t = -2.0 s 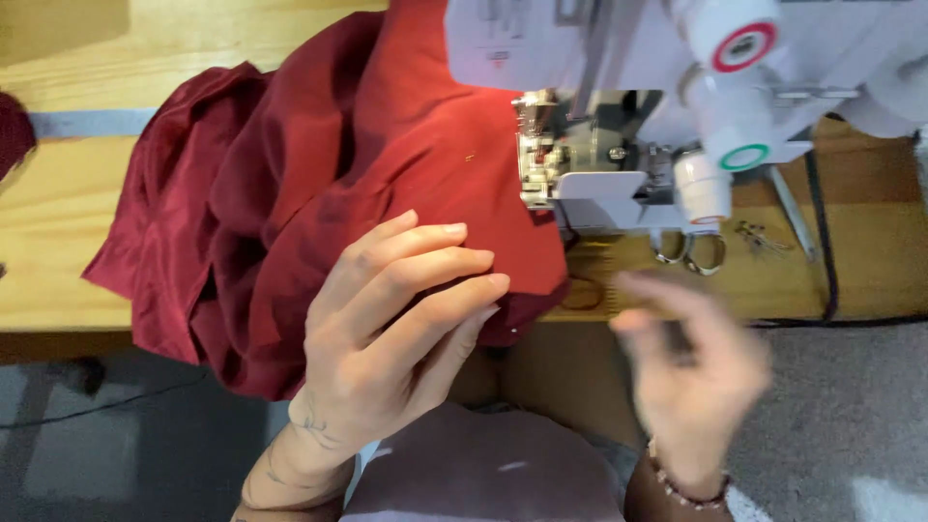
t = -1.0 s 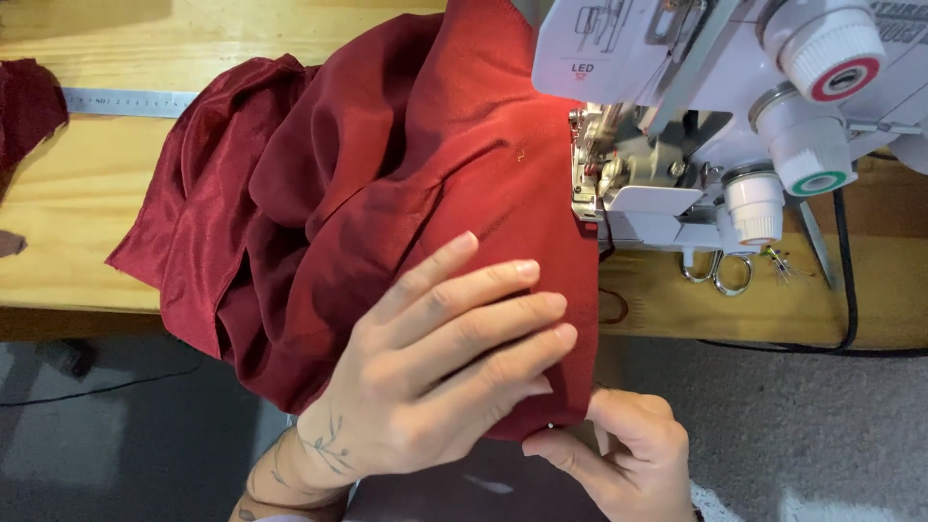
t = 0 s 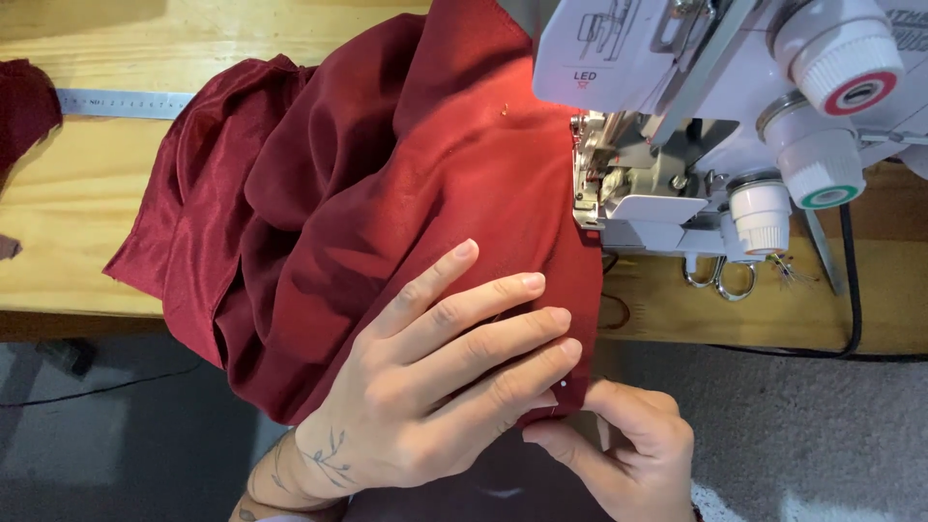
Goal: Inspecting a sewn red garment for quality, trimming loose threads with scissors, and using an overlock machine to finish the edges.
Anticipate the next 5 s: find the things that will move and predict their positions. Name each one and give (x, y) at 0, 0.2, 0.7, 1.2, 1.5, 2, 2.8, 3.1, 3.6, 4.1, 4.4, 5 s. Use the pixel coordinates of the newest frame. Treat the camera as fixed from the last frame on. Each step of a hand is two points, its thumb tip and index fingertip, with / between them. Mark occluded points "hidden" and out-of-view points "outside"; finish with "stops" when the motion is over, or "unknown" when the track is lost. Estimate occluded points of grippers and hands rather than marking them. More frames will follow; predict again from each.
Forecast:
red satin garment: (377, 210) (377, 210) (376, 210) (378, 202) (378, 200) (367, 201) (379, 187) (379, 187) (391, 190) (379, 195) (376, 217) (368, 205)
white-headed sewing pin: (563, 386) (563, 386) (563, 386) (563, 386) (563, 386) (592, 269) (656, 321) (677, 339) (800, 278) hidden hidden hidden
left hand: (538, 369)/(568, 351) (535, 371)/(569, 352) (544, 366)/(568, 346) (541, 356)/(567, 337) (535, 344)/(566, 321) (565, 255)/(587, 231) (559, 247)/(575, 257) (667, 367)/(668, 337) (576, 331)/(587, 312) (555, 339)/(572, 325) (546, 338)/(558, 301) (544, 347)/(562, 301)
right hand: (528, 429)/(535, 403) (528, 428)/(540, 401) (533, 423)/(541, 397) (541, 420)/(547, 395) (543, 417)/(550, 395) (609, 363)/(603, 321) (620, 304)/(681, 263) (692, 339)/(676, 341) (817, 272)/(815, 265) (571, 405)/(579, 391) (544, 509)/(532, 499) (539, 495)/(538, 477)

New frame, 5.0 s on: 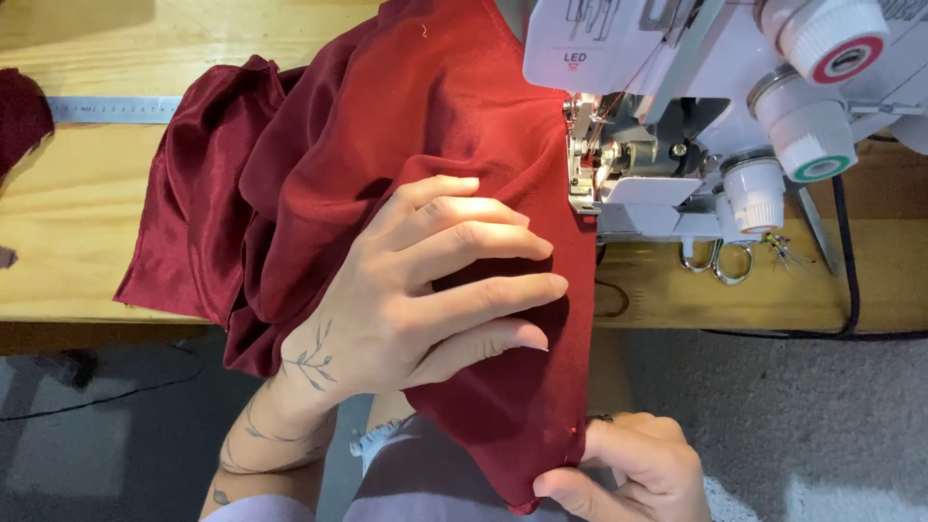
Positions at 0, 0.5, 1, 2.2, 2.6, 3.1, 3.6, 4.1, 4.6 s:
red satin garment: (362, 203) (359, 189) (349, 187) (379, 182) (374, 179) (375, 182) (360, 187) (366, 186) (359, 179)
red-headed sewing pin: (571, 441) (571, 441) (571, 441) (571, 441) (571, 441) (571, 441) (604, 242) (557, 345) (516, 318)
left hand: (542, 334)/(558, 288) (539, 310)/(556, 263) (539, 286)/(552, 234) (552, 371)/(592, 343) (567, 341)/(565, 336) (604, 367)/(593, 346) (580, 228)/(587, 235) (531, 336)/(549, 330) (491, 294)/(516, 299)
right hand: (543, 484)/(541, 468) (546, 451)/(547, 447) (555, 409)/(579, 435) (583, 356)/(572, 356) (592, 360)/(576, 371) (611, 298)/(613, 298) (605, 272)/(604, 272) (610, 309)/(615, 321) (589, 327)/(603, 321)

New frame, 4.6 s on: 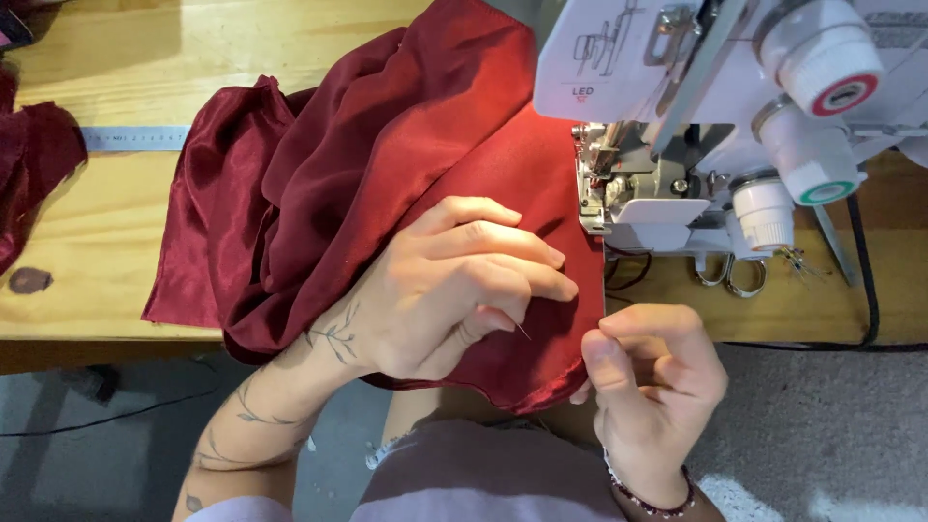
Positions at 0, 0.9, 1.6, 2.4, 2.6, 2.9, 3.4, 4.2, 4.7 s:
red satin garment: (370, 196) (362, 184) (356, 181) (379, 179) (386, 175) (381, 173) (381, 172) (371, 168) (356, 162)
red-headed sewing pin: (522, 329) (518, 303) (564, 302) (596, 315) (601, 317) (640, 309) (666, 338) (649, 327) (648, 327)
left hand: (497, 307)/(522, 310) (489, 278)/(537, 271) (544, 267)/(556, 278) (588, 309)/(584, 297) (599, 362)/(594, 278) (570, 331)/(574, 311) (569, 332)/(567, 321) (556, 325)/(578, 308) (546, 268)/(572, 265)
right hand: (596, 337)/(610, 331) (612, 319)/(605, 300) (624, 317)/(599, 256) (593, 322)/(603, 313) (608, 326)/(617, 321) (647, 313)/(651, 316) (657, 336)/(665, 329) (643, 325)/(653, 324) (642, 325)/(654, 325)

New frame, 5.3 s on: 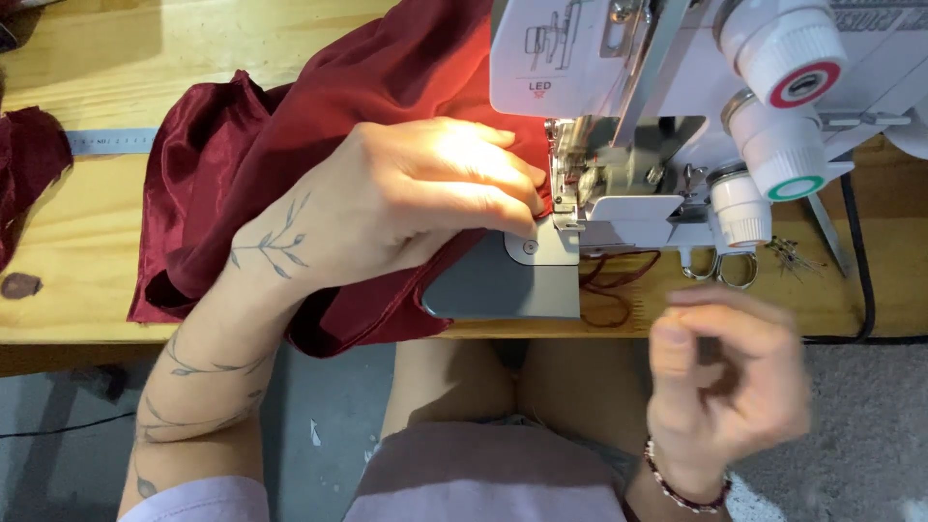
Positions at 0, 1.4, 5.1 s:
red satin garment: (304, 160) (277, 192) (229, 266)
left hand: (489, 197)/(520, 230) (442, 147)/(472, 157) (92, 356)/(106, 330)
right hand: (674, 317)/(687, 316) (676, 302)/(684, 308) (654, 428)/(682, 465)

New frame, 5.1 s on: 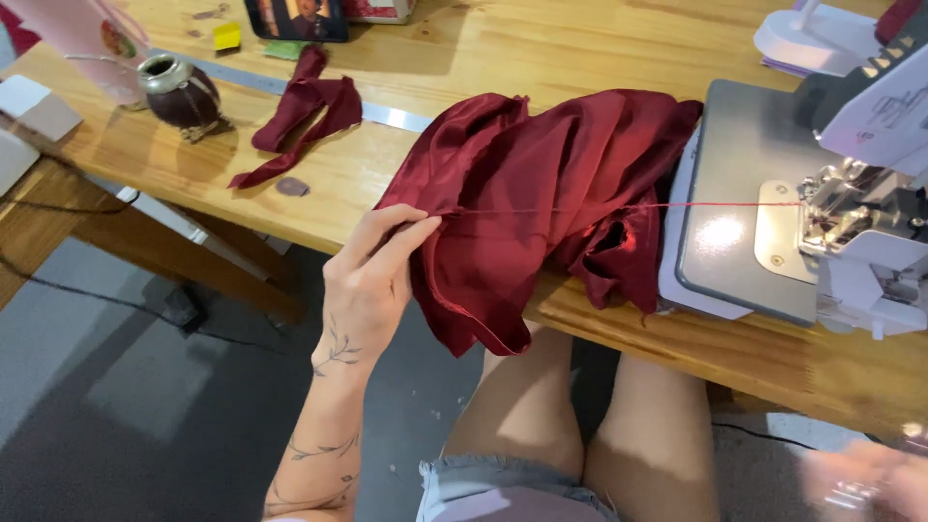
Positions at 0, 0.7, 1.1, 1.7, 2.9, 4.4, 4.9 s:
red satin garment: (536, 203) (523, 212) (505, 214) (515, 216) (517, 229) (520, 234) (526, 222)
silver scissors: hidden (559, 343) (540, 310) (916, 413) (864, 364) stops
left hand: (412, 232)/(434, 217) (389, 242)/(408, 225) (361, 266)/(383, 249) (411, 275)/(427, 264) (520, 367)/(515, 359) (381, 274)/(402, 273) (495, 328)/(476, 306)
right hand: (824, 474)/outside (540, 410)/(560, 411) (540, 367)/(553, 398) (853, 458)/(810, 495) (560, 373)/(560, 363) (661, 332)/(684, 328) (630, 344)/(640, 354)

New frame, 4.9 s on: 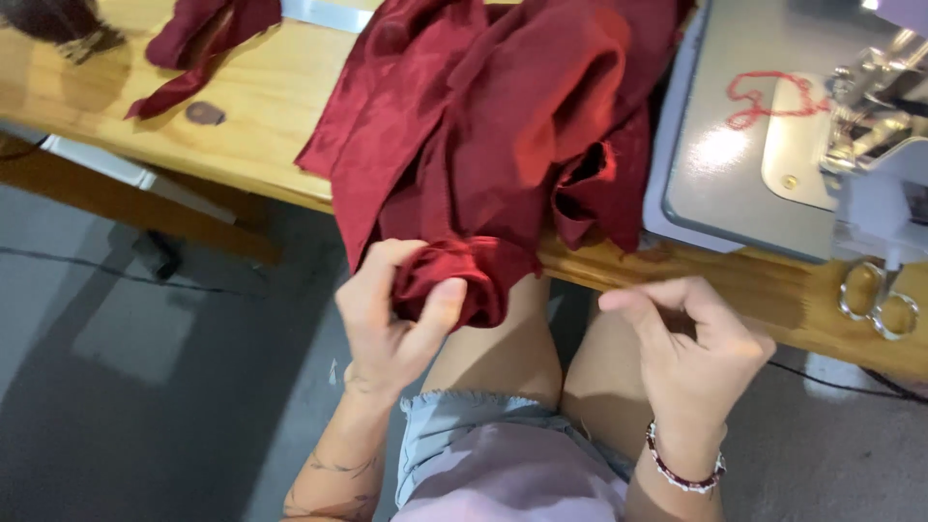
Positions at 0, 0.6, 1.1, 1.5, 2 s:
red satin garment: (486, 145) (490, 147) (496, 141) (470, 156) (453, 167)
left hand: (453, 279)/(431, 253) (479, 257)/(454, 246) (478, 168)/(476, 158) (279, 199)/(314, 160) (391, 280)/(370, 296)
right hand: (611, 289)/(624, 298) (575, 318)/(630, 338) (575, 330)/(640, 357) (530, 313)/(548, 297) (513, 317)/(509, 283)

